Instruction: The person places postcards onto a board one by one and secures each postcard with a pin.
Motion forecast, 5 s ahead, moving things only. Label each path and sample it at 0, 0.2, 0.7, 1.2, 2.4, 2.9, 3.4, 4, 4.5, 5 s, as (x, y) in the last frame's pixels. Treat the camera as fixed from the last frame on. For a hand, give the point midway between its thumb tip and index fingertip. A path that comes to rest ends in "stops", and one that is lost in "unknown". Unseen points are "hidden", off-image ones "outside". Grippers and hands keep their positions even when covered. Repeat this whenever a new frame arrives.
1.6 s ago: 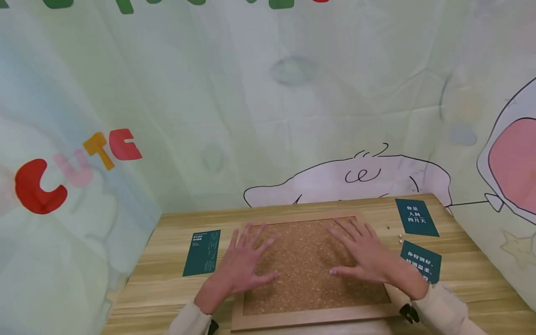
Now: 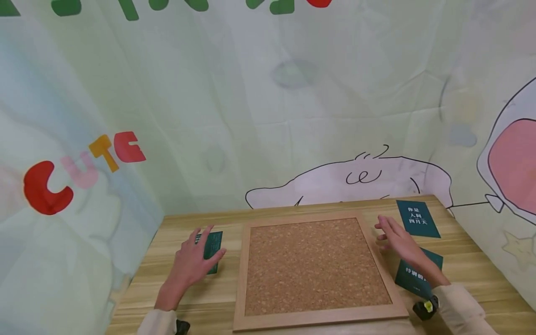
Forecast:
teal postcard with small text and outlined characters: (205, 254) (205, 254) (205, 254) (205, 253) (205, 260) (206, 261) (213, 254) (236, 249) (253, 250) (261, 251)
left hand: (210, 236) (204, 239) (196, 246) (193, 247) (193, 252) (197, 252) (204, 245) (227, 240) (243, 241) (248, 241)
right hand: (366, 217) (368, 220) (361, 233) (361, 241) stops

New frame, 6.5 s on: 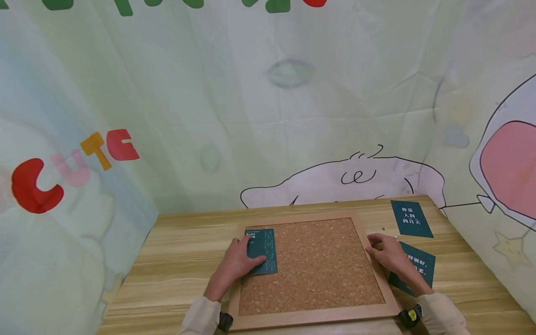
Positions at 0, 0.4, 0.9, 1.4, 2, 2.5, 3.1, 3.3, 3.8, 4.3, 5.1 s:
right hand: (355, 242) (354, 242) (354, 242) (354, 242) (354, 242) (354, 242) (354, 242) (354, 242) (355, 242) (360, 236) (370, 235)

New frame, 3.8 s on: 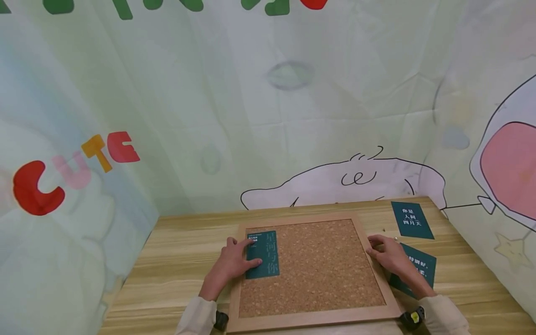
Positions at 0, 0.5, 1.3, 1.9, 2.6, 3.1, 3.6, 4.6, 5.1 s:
small metal pushpin: (395, 238) hidden hidden hidden (395, 240) (396, 239) (390, 232) (360, 219) (344, 221)
right hand: (355, 243) (360, 237) (371, 236) (378, 236) (382, 239) (383, 237) (379, 230) (348, 218) (332, 219)

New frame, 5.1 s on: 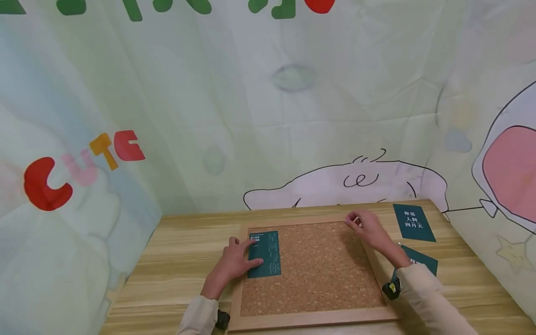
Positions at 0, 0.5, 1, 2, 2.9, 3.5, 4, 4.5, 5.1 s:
small metal pushpin: (346, 221) (324, 223) (302, 226) (279, 231) stops
right hand: (334, 220) (314, 221) (292, 226) (270, 229) stops

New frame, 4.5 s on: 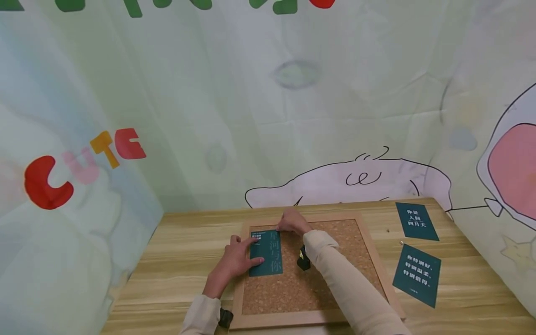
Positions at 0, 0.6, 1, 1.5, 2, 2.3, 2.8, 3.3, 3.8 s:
right hand: (270, 228) (270, 226) (270, 226) (270, 227) (269, 226) (274, 220) (299, 212) (342, 215) (390, 235)

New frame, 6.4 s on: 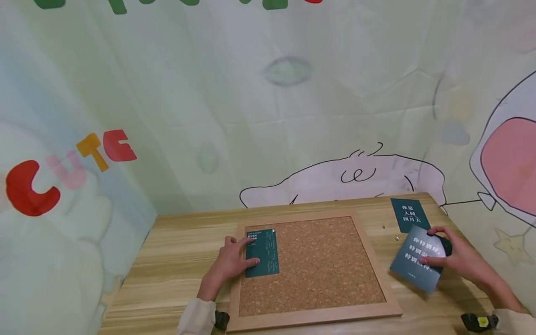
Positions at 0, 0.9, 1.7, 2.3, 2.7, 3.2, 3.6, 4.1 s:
teal postcard with three long lines of bold white text: (420, 258) (367, 231) (320, 243) (306, 248) stops
right hand: (410, 242) (354, 217) (304, 229) (289, 236) stops

